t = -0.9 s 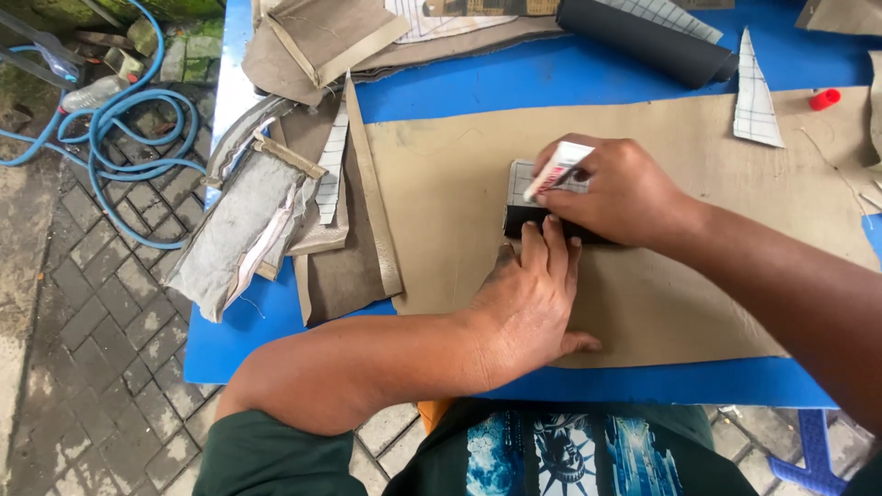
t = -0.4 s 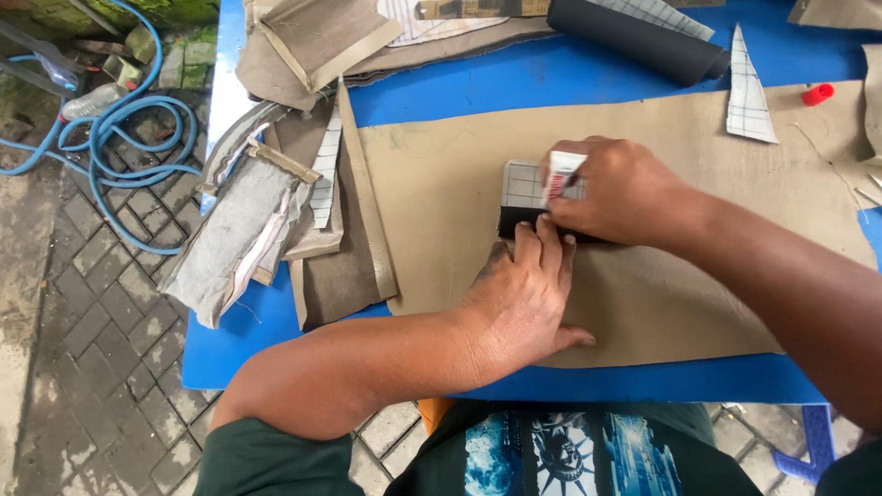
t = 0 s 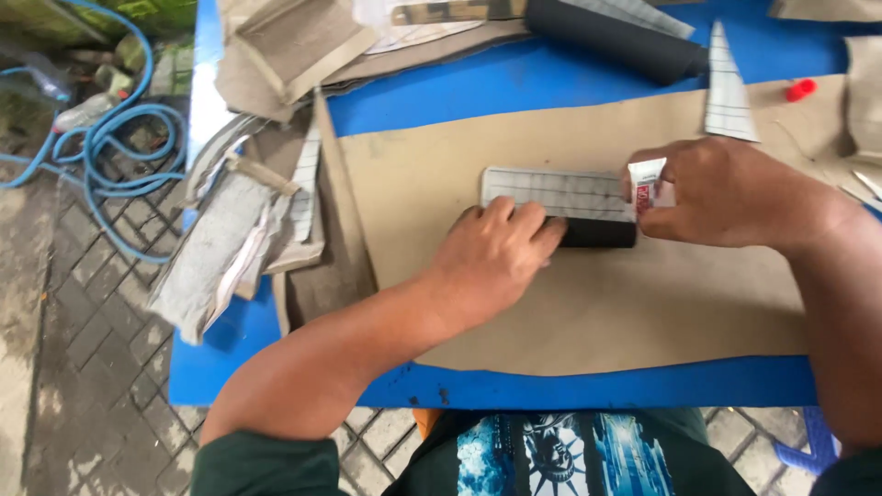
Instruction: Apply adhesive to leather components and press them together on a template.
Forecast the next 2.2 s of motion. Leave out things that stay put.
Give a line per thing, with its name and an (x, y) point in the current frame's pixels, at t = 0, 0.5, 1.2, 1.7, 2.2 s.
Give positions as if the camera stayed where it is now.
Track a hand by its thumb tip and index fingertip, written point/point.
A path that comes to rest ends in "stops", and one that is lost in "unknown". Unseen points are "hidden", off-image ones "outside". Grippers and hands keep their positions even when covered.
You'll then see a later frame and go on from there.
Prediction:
white glue tube: (645, 186) (582, 191) (606, 149) (515, 152) (660, 153)
left hand: (540, 245)/(552, 225) (534, 211)/(531, 200) (576, 293)/(543, 203) (569, 287)/(544, 204) (566, 290)/(543, 205)
right hand: (645, 212)/(659, 201) (580, 229)/(596, 203) (614, 141)/(602, 175) (514, 168)/(504, 146) (642, 184)/(640, 159)

